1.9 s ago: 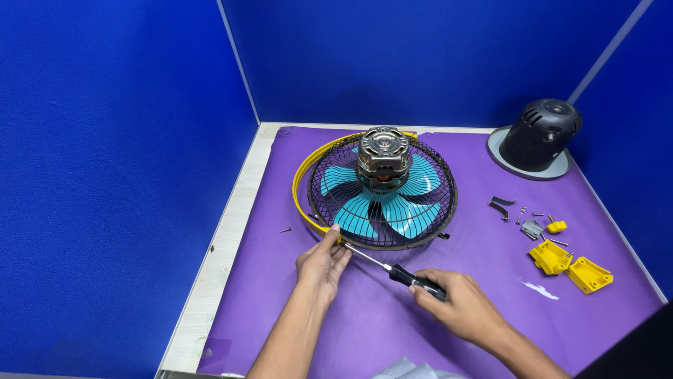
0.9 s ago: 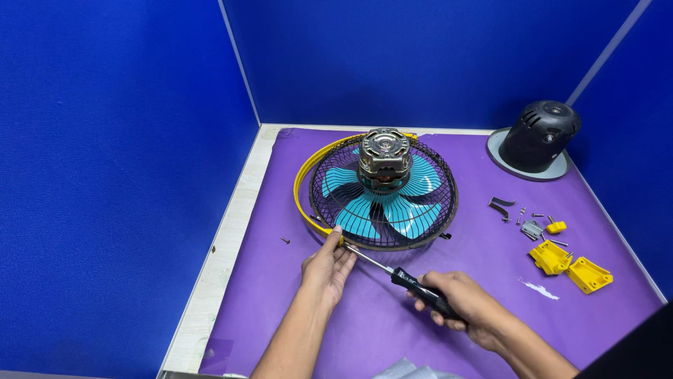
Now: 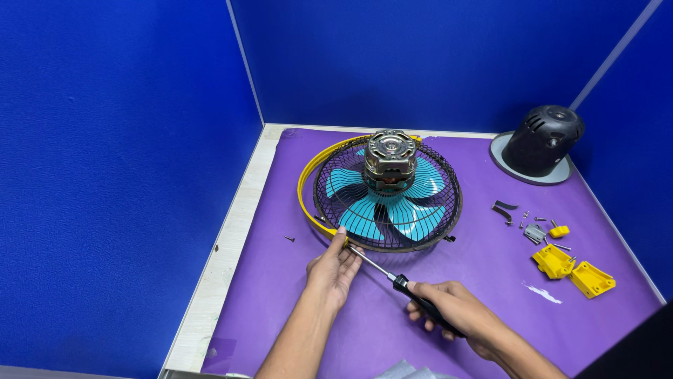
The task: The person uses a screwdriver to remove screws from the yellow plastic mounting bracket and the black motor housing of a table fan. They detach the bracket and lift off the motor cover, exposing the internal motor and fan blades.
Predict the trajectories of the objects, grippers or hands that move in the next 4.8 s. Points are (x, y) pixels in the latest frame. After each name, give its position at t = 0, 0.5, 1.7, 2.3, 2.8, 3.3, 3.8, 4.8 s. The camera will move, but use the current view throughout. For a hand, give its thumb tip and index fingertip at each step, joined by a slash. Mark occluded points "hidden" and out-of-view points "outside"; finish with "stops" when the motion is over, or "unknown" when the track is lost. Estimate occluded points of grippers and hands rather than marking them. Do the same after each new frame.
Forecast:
black-handled screwdriver: (403, 285) (402, 284) (399, 287) (398, 288) (399, 290) (397, 294) (403, 302) (401, 304)
small yellow plastic clamp: (344, 241) (343, 240) (342, 240) (342, 242) (342, 242) (343, 243) (348, 251) (340, 260)
left hand: (342, 230)/(349, 239) (340, 229)/(350, 241) (338, 229)/(348, 240) (338, 230)/(348, 242) (337, 231)/(348, 242) (338, 232)/(348, 243) (344, 241)/(353, 250) (336, 255)/(344, 254)
right hand: (413, 289)/(416, 314) (412, 287)/(414, 311) (405, 289)/(406, 310) (401, 293)/(406, 304) (404, 293)/(406, 309) (407, 292)/(402, 319) (413, 299)/(408, 325) (403, 310)/(410, 324)

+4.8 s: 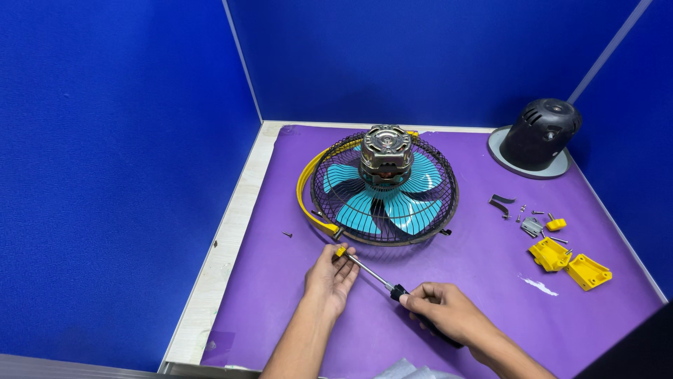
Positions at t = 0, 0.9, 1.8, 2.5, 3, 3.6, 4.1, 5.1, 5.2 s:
black-handled screwdriver: (401, 294) (392, 294) (430, 287) (448, 289) (451, 285) (480, 247) (480, 219) (473, 208) (474, 209)
caged fan with teal blades and yellow bracket: (383, 188) (383, 188) (378, 190) (373, 187) (365, 181) (375, 178) (387, 176) (368, 180) (368, 181)
small yellow plastic clamp: (341, 252) (287, 246) stops
left hand: (337, 246)/(345, 246) (284, 240)/(282, 237) (367, 238)/(365, 248) (323, 223)/(325, 224) (317, 219)/(326, 229) (363, 233)/(372, 239) (429, 214)/(413, 234) (444, 176)/(447, 161) (444, 176)/(447, 163)
right hand: (402, 299)/(409, 313) (395, 310)/(407, 304) (433, 294)/(441, 306) (453, 295)/(456, 310) (456, 285)/(456, 306) (479, 256)/(477, 265) (481, 225)/(477, 233) (482, 215)/(465, 218) (484, 214)/(465, 216)

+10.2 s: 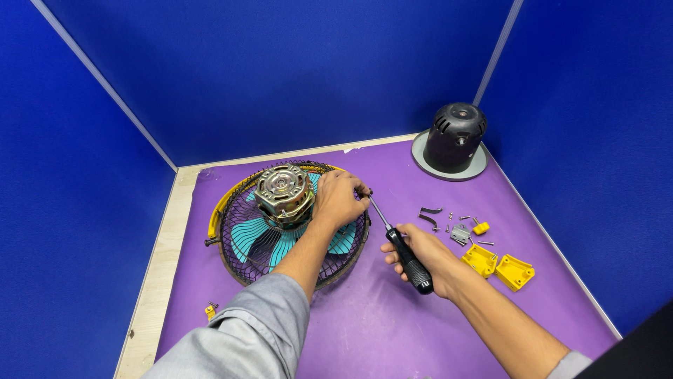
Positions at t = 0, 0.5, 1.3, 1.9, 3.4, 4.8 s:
right hand: (398, 227)/(387, 252) (399, 229)/(393, 246) (389, 233)/(395, 241) (388, 232)/(390, 241) (396, 224)/(387, 243) (390, 228)/(388, 245)

